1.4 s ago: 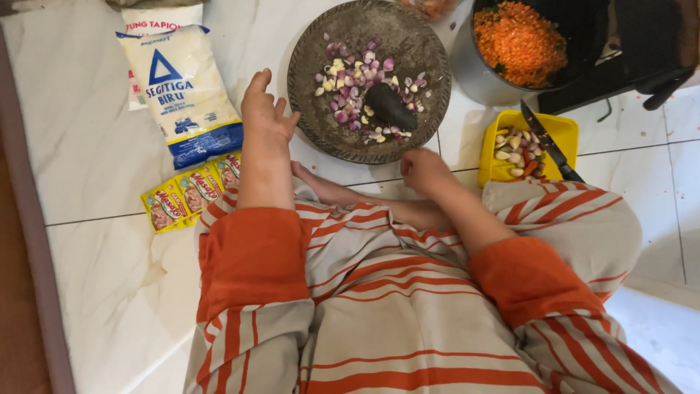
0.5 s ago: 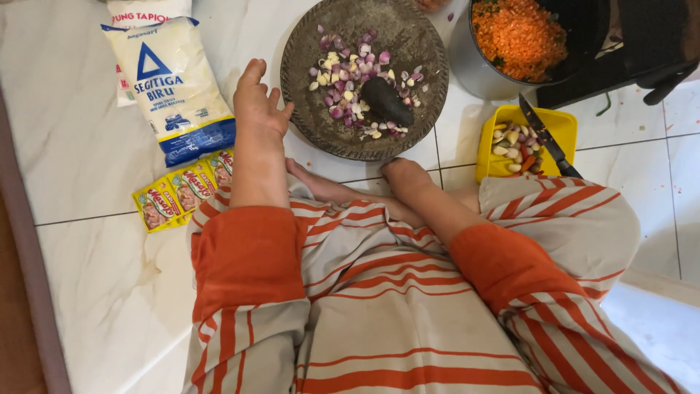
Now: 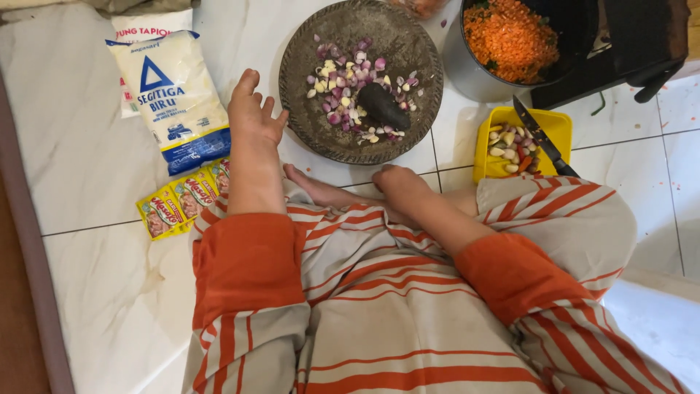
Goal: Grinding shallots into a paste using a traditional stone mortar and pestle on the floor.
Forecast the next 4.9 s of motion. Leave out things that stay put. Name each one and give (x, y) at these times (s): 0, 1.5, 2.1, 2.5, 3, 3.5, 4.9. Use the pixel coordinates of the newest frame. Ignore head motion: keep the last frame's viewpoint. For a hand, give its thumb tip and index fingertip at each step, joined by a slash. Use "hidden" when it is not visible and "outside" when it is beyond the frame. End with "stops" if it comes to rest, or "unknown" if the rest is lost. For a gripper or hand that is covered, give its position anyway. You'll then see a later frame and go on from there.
round stone mortar: (361, 82) (378, 117) (373, 117) stops
black stone pestle: (383, 106) (383, 106) (381, 85) (352, 90) (334, 51) (348, 52) (319, 14)
left hand: (250, 74)/(252, 73) (325, 93)/(297, 100) (272, 38)/(264, 45) (129, 48)/(141, 38) (125, 51)/(137, 29) (136, 49)/(150, 28) (142, 51)/(155, 32)
right hand: (386, 192)/(383, 193) (443, 106)/(468, 109) (400, 151)/(408, 117) (398, 154)/(376, 114) (387, 116)/(389, 82) (385, 118)/(386, 85) (379, 102)/(383, 68)

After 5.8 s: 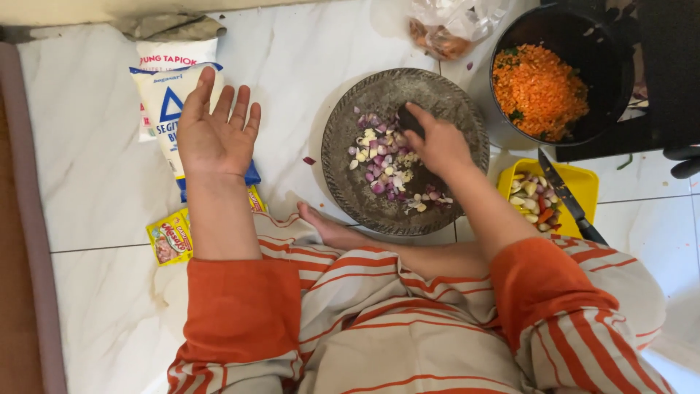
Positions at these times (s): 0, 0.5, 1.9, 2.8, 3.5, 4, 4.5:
black stone pestle: (415, 123) (406, 136) (392, 130) (375, 159) (391, 168) (401, 164) (415, 167)
left hand: (200, 87)/(211, 68) (201, 89)/(212, 69) (203, 86)/(216, 67) (206, 81)/(210, 68) (316, 126)/(314, 93) (213, 76)/(216, 64) (215, 77)/(223, 58)
right hand: (412, 135)/(414, 105) (403, 147)/(404, 118) (389, 142)/(398, 118) (372, 167)/(372, 144) (388, 179)/(388, 157) (395, 171)/(396, 151) (412, 179)/(410, 155)

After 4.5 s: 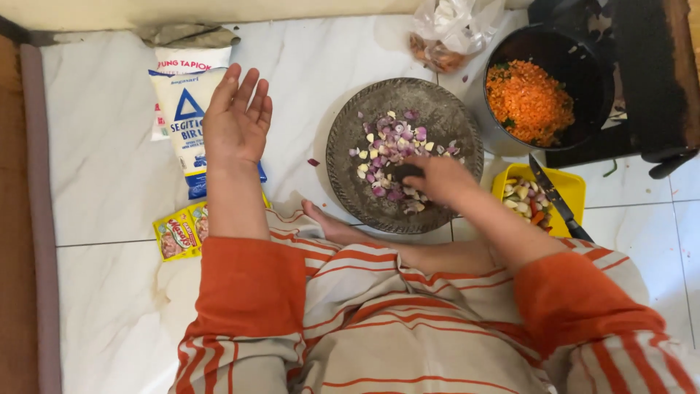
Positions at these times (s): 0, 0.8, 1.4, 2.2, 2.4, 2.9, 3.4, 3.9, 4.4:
black stone pestle: (412, 174) (452, 203) (421, 198) (421, 155) (409, 172) (412, 171) (401, 184) (407, 168) (395, 165)
left hand: (229, 83)/(236, 68) (225, 86)/(230, 74) (228, 85)/(231, 74) (227, 85)/(232, 74) (231, 88)/(235, 79) (234, 92)/(237, 82) (239, 92)/(241, 83) (238, 87)/(242, 82) (269, 95)/(226, 57)
right hand: (409, 185)/(407, 163) (458, 215)/(438, 193) (430, 219)/(408, 211) (417, 165)/(419, 140) (408, 185)/(404, 159) (410, 182)/(408, 156) (399, 194)/(396, 167) (403, 177)/(402, 151) (394, 180)/(392, 154)

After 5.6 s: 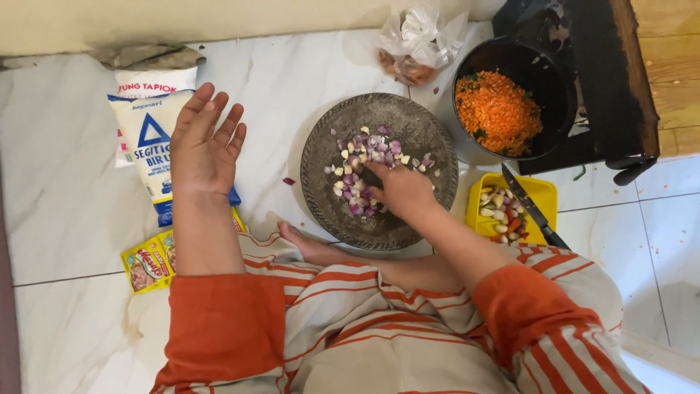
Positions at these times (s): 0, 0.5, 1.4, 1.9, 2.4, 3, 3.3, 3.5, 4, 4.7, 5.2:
black stone pestle: (375, 178) (371, 188) (370, 166) (368, 161) (360, 157) (374, 143) (357, 159) (364, 156) (355, 165) (362, 166) (354, 176)
left hand: (211, 103)/(207, 87) (212, 105)/(208, 89) (212, 106)/(208, 90) (215, 109)/(214, 92) (215, 112)/(214, 93) (220, 110)/(220, 91) (225, 110)/(224, 92) stops
right hand: (373, 186)/(371, 161) (369, 198)/(367, 173) (365, 180)/(364, 152) (365, 175)/(365, 145) (360, 172)/(359, 142) (370, 155)/(377, 130) (356, 171)/(357, 141) (363, 167)/(364, 143) (355, 174)/(354, 147) (359, 174)/(358, 151) (353, 188)/(352, 161)

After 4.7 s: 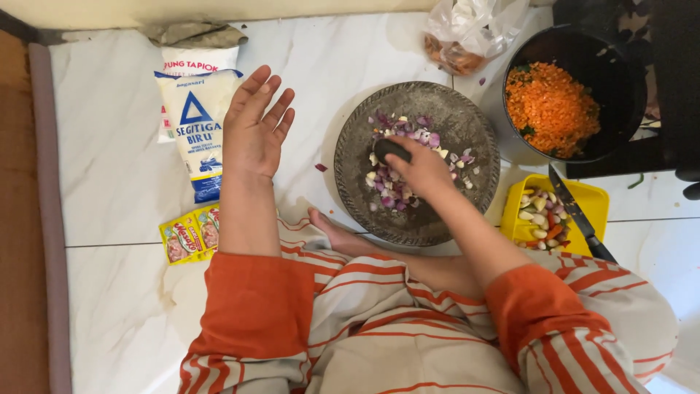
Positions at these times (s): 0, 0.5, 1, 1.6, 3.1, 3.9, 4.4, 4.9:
black stone pestle: (394, 153) (385, 164) (392, 173) (390, 180) (410, 183) (416, 182) (408, 165) (440, 149)
left hand: (266, 90)/(265, 71) (266, 89)/(266, 71) (267, 88)/(267, 71) (264, 92)/(263, 75) (234, 109)/(234, 90) (230, 106)/(231, 84) stops
right hand: (390, 162)/(391, 138) (383, 176)/(383, 148) (392, 182)/(393, 153) (389, 190)/(395, 163) (407, 189)/(408, 166) (414, 190)/(413, 162) (406, 174)/(408, 146) (434, 153)/(439, 128)

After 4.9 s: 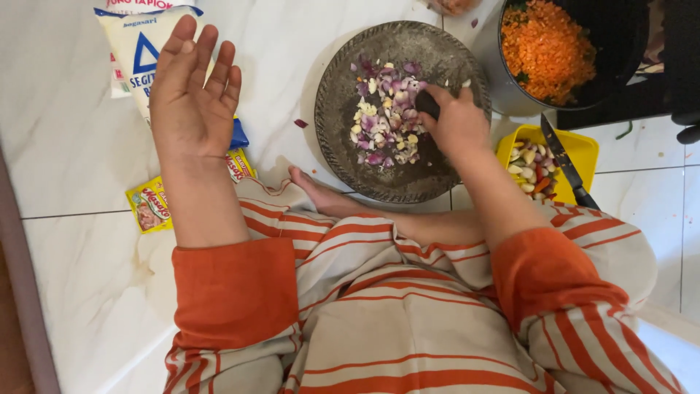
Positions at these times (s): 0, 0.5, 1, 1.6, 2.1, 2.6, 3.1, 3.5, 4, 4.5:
black stone pestle: (430, 107) (418, 130) (426, 135) stops
small twisted clear plastic bag: hidden hidden hidden hidden hidden hidden (591, 154) (461, 136) (443, 138) (436, 138)
left hand: (189, 53)/(187, 23) (195, 58)/(196, 35) (211, 59)/(212, 39) (216, 66)/(217, 48) (223, 65)/(221, 48) (244, 70)/(239, 51) (367, 125)/(370, 88) (411, 138)/(409, 112) (414, 144)/(415, 118) (406, 156)/(408, 131)
right hand: (424, 112)/(429, 83) (422, 145)/(417, 109) (448, 213)/(440, 177) (657, 198)/(666, 168) (699, 243)/(698, 229) outside (620, 169)/(614, 162) (497, 141)/(463, 132) (462, 139)/(466, 122) (457, 154)/(477, 126)

